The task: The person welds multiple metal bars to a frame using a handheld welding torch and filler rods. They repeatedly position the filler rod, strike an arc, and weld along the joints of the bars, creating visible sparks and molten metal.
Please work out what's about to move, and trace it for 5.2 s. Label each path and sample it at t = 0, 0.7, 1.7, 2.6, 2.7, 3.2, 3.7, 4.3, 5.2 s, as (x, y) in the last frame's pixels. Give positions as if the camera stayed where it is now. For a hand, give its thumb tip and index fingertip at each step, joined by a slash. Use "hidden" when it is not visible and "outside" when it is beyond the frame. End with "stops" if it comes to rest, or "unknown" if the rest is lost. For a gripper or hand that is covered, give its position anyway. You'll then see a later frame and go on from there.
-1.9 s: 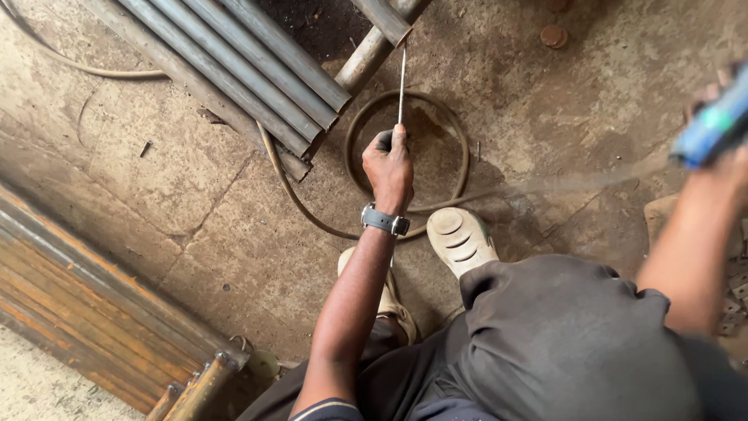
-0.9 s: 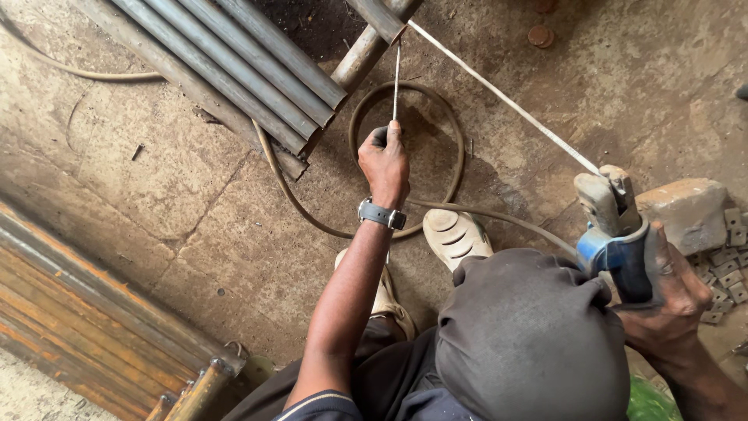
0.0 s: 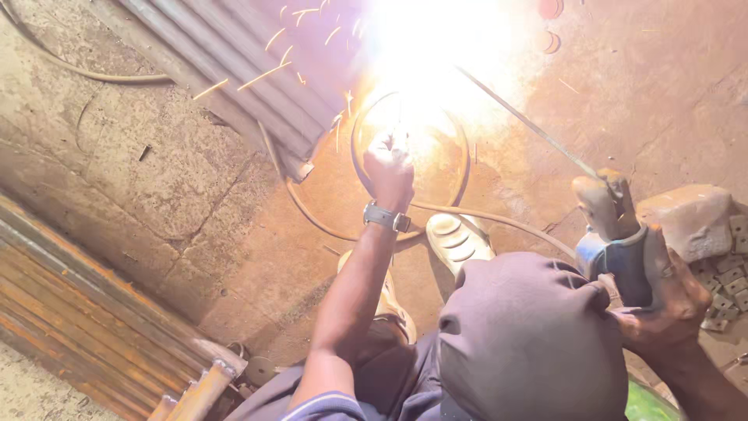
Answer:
blue electrode holder with welding rod: (611, 229) (627, 234) (630, 229) (614, 223) (614, 224) (700, 181) (666, 89) stops
thin filler rod: hidden (401, 115) hidden (294, 69) (294, 72) hidden hidden hidden (284, 81)
grey steel pipe: (382, 21) (382, 21) hidden hidden hidden outside outside outside outside
grey steel pipe: (286, 53) (286, 53) (286, 53) (286, 53) (286, 53) (286, 53) (286, 53) outside (342, 20)
thick welding cable: (508, 221) (515, 222) (518, 216) (506, 208) (507, 209) (519, 213) (523, 148) (515, 155) (515, 155)
small rusty metal disc: (547, 42) (547, 42) (547, 42) (547, 42) (547, 42) (547, 42) (547, 42) (549, 43) (504, 91)
right hand: (580, 288)/(657, 223) (586, 293)/(657, 234) (606, 280)/(670, 226) (590, 286)/(658, 222) (590, 287)/(657, 227) (683, 186)/(680, 177) (699, 69)/(705, 71) (536, 58)/(545, 45) (504, 92)/(504, 80)

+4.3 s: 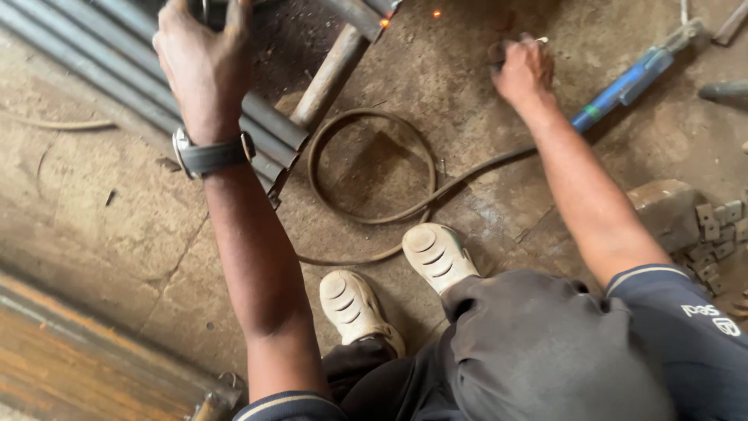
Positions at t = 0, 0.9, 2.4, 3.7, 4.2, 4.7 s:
blue electrode holder with welding rod: (631, 82) (631, 82) (631, 82) (626, 85) (650, 235) (565, 261)
thin filler rod: hidden (238, 119) (341, 172) (352, 155) stops
grey steel pipe: (152, 35) (290, 54) (310, 66) stops
thick welding cable: (479, 168) (479, 168) (479, 168) (479, 168) (468, 242) (470, 240)
small rusty metal disc: (505, 53) (458, 113) (343, 87) stops
left hand: (236, 0)/(218, 11) (287, 53)/(260, 41) (340, 183)/(347, 188) (350, 165)/(355, 167) stops
right hand: (495, 65)/(503, 52) (461, 110)/(460, 98) (342, 95)/(352, 78) (652, 58)/(640, 70) (597, 256)/(636, 214) (550, 311)/(603, 255)

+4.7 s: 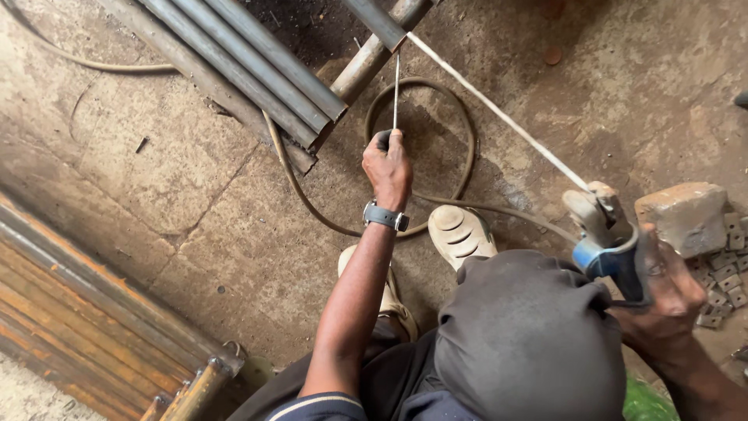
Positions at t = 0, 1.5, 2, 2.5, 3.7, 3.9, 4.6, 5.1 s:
blue electrode holder with welding rod: (605, 236) (595, 232) (594, 231) (618, 234) (605, 222) (604, 222) (687, 190) (672, 102)
thin filler rod: (395, 123) (394, 124) (378, 87) (359, 42) hidden hidden hidden (364, 83)
grey steel pipe: (376, 21) (376, 21) (376, 21) (376, 21) hidden hidden outside outside
thick welding cable: (508, 210) (501, 212) (501, 212) (513, 218) (505, 197) (504, 197) (507, 206) (525, 169)
left hand: (394, 132)/(396, 138) (395, 147)/(393, 140) (395, 134)/(402, 143) (370, 53)/(364, 62) outside outside outside outside
right hand: (586, 286)/(652, 223) (566, 280)/(633, 216) (572, 286)/(633, 227) (583, 283)/(647, 225) (588, 270)/(645, 212) (589, 264)/(645, 210) (690, 192)/(703, 178) (692, 85)/(703, 84)

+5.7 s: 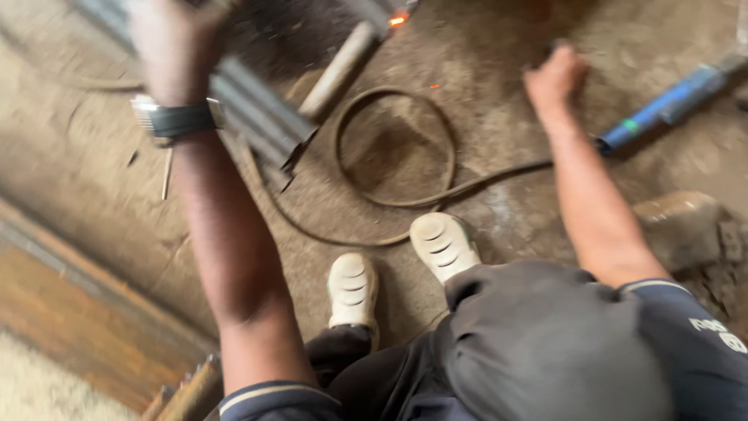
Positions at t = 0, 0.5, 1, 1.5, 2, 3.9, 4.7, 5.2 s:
blue electrode holder with welding rod: (666, 105) (666, 105) (666, 105) (666, 105) (666, 105) (652, 112) (618, 263) (551, 270)
thin filler rod: (168, 164) (225, 94) (260, 56) (299, 15) (330, 140) (380, 141) stops
grey steel pipe: (251, 88) (267, 75) (323, 53) (327, 47) (313, 47) (274, 103) stops
thick welding cable: (503, 175) (503, 175) (503, 175) (503, 175) (503, 175) (508, 165) (489, 251) (470, 240)
small rusty metal disc: (529, 93) (524, 119) (463, 158) (376, 73) (373, 68) hidden (373, 65) (373, 65)
left hand: (214, 7)/outside (285, 80)/(233, 44) (315, 18)/(306, 24) (321, 14)/(294, 19) (328, 150)/(336, 159) (381, 141)/(388, 148) stops
right hand: (532, 57)/(547, 44) (527, 119)/(529, 108) (462, 166)/(467, 153) (372, 85)/(382, 69) (367, 78)/(379, 63) (710, 73)/(710, 64) (563, 291)/(604, 261) (535, 320)/(581, 276)

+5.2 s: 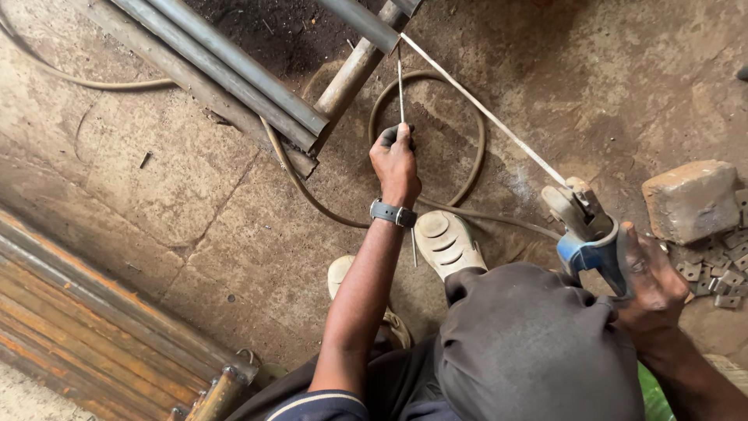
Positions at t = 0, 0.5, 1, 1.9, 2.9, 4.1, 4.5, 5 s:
blue electrode holder with welding rod: (588, 234) (583, 232) (582, 231) (581, 229) (622, 230) (585, 227) (584, 225) (628, 219)
thin filler rod: (403, 123) (403, 123) (403, 122) hidden (334, 80) (347, 82) (346, 82) (341, 87)
grey steel pipe: (362, 21) (362, 21) (362, 21) hidden (363, 8) (372, 3) stops
thick welding cable: (497, 218) (493, 218) (492, 218) (490, 217) (514, 217) (491, 201) (490, 201) (503, 203)
left hand: (403, 124)/(411, 129) (404, 125)/(412, 130) (403, 124)/(413, 128) (408, 129)/(415, 131) outside outside outside outside
right hand: (581, 282)/(629, 224) (576, 279)/(626, 225) (582, 273)/(623, 222) (594, 281)/(621, 224) (606, 270)/(653, 227) (585, 271)/(627, 218) (593, 266)/(624, 218) (599, 259)/(623, 229)

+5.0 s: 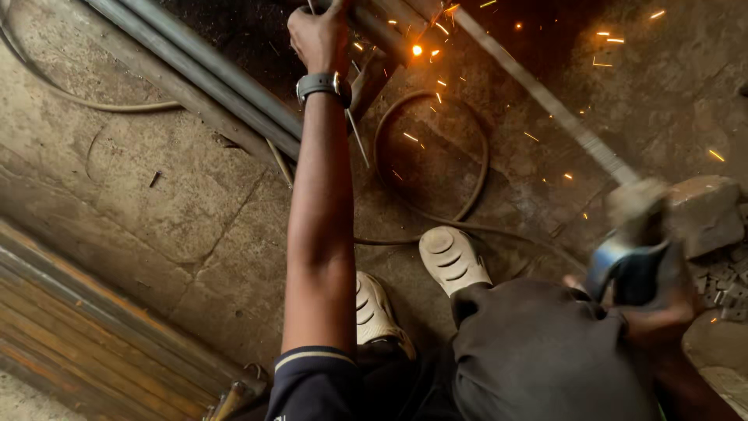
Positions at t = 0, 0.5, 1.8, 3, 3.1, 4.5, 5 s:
blue electrode holder with welding rod: (631, 243) (690, 127) (658, 128) stops
thin filler rod: (346, 108) (344, 76) (257, 115) (308, 50) (308, 51) (386, 159) (385, 158)
grey steel pipe: (376, 30) (349, 8) (395, 39) stops
grey steel pipe with rusty end: (219, 67) (219, 67) (245, 77) (338, 61) (341, 60) (343, 69) (343, 70)
thick welding cable: (508, 233) (520, 195) (546, 187) stops
small rusty metal disc: hidden hidden (519, 103) (463, 151) (462, 146) (391, 100) (390, 100)
left hand: outside/(327, 19) outside/(334, 21) (287, 124)/(260, 118) (336, 42)/(329, 54) (335, 44)/(323, 56) (386, 171)/(387, 167) (385, 165)/(389, 162)
right hand: (604, 280)/(627, 252) (725, 98)/(719, 100) (521, 101)/(529, 97) (472, 145)/(472, 145) (475, 143)/(473, 142) (384, 106)/(392, 88) (383, 104)/(392, 86)

